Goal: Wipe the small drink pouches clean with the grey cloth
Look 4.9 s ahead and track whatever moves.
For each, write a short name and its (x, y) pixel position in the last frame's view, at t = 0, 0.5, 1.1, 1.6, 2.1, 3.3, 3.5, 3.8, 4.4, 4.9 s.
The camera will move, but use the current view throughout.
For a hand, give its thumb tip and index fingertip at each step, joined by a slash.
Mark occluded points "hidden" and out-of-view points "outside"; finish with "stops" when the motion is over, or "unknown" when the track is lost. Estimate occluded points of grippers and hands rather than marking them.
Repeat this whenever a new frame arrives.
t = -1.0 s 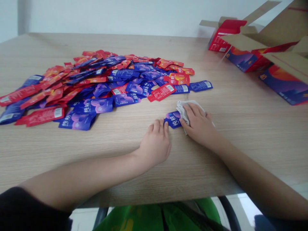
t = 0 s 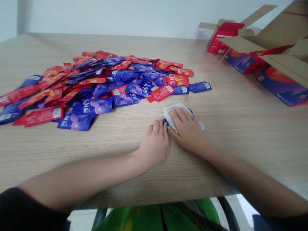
grey cloth: (180, 116) (192, 113) (193, 113) (178, 117) (177, 117) (187, 113) (176, 118) (190, 114) (189, 113) (179, 116)
right hand: (171, 126)/(170, 113) (180, 118)/(182, 107) (182, 118)/(183, 106) (171, 127)/(170, 113) (168, 128)/(167, 114) (175, 122)/(177, 110) (167, 130)/(166, 116) (179, 121)/(180, 108) (179, 122)/(179, 108) (172, 128)/(171, 114)

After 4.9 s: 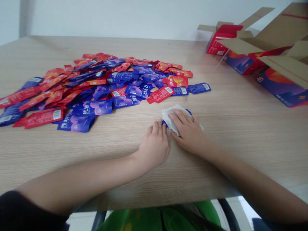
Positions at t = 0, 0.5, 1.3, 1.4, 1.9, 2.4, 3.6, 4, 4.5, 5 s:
grey cloth: (179, 117) (175, 119) (181, 117) (191, 115) (178, 118) (176, 119) (181, 117) (192, 115) (179, 117) (175, 120)
right hand: (172, 129)/(171, 115) (168, 131)/(166, 117) (174, 127)/(173, 113) (180, 121)/(181, 109) (171, 128)/(170, 115) (168, 130)/(166, 117) (171, 127)/(171, 114) (180, 121)/(182, 109) (172, 128)/(170, 114) (167, 130)/(166, 116)

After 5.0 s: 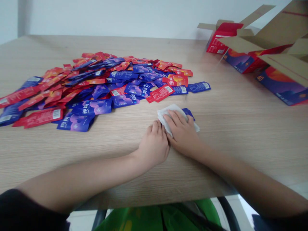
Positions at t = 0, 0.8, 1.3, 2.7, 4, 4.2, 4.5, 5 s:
grey cloth: (174, 119) (176, 118) (183, 115) (186, 114) (186, 114) (174, 119) (189, 114) (176, 117)
right hand: (167, 129)/(166, 115) (168, 129)/(166, 115) (172, 125)/(173, 112) (175, 122)/(176, 110) (176, 123)/(176, 110) (166, 131)/(164, 117) (179, 121)/(180, 108) (169, 129)/(167, 115)

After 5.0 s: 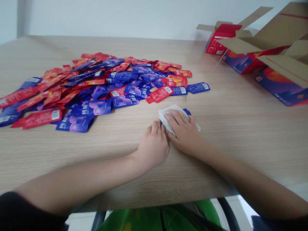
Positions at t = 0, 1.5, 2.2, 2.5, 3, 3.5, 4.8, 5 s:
grey cloth: (176, 118) (187, 114) (192, 114) (178, 117) (189, 114) (186, 114) (187, 114) (188, 114)
right hand: (168, 130)/(166, 115) (178, 122)/(178, 110) (181, 121)/(182, 108) (169, 129)/(168, 115) (179, 120)/(180, 109) (177, 124)/(177, 111) (177, 123)/(177, 110) (178, 121)/(179, 109)

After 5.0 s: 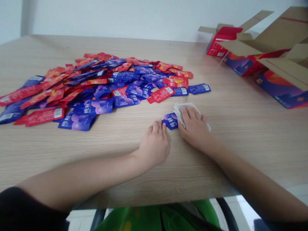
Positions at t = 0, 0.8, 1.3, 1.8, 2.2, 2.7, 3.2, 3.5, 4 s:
grey cloth: (189, 115) (176, 119) (189, 115) (193, 115) (176, 119) (182, 116) (193, 115) (176, 119) (180, 116)
right hand: (179, 122)/(180, 110) (168, 130)/(167, 116) (178, 122)/(179, 110) (183, 120)/(184, 108) (168, 130)/(167, 116) (172, 126)/(172, 113) (182, 119)/(183, 108) (168, 130)/(167, 116) (172, 127)/(171, 114)

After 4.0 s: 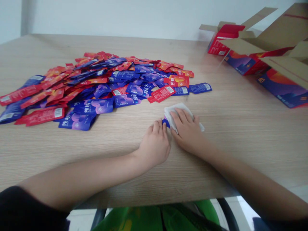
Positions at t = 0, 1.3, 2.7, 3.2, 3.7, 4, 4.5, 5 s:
grey cloth: (181, 116) (188, 115) (179, 117) (192, 115) (190, 114) (186, 115) (193, 114) (181, 117)
right hand: (172, 126)/(171, 113) (176, 123)/(177, 111) (171, 128)/(169, 114) (180, 120)/(182, 109) (180, 122)/(181, 109) (175, 124)/(176, 111) (183, 118)/(184, 108) (173, 127)/(172, 113)

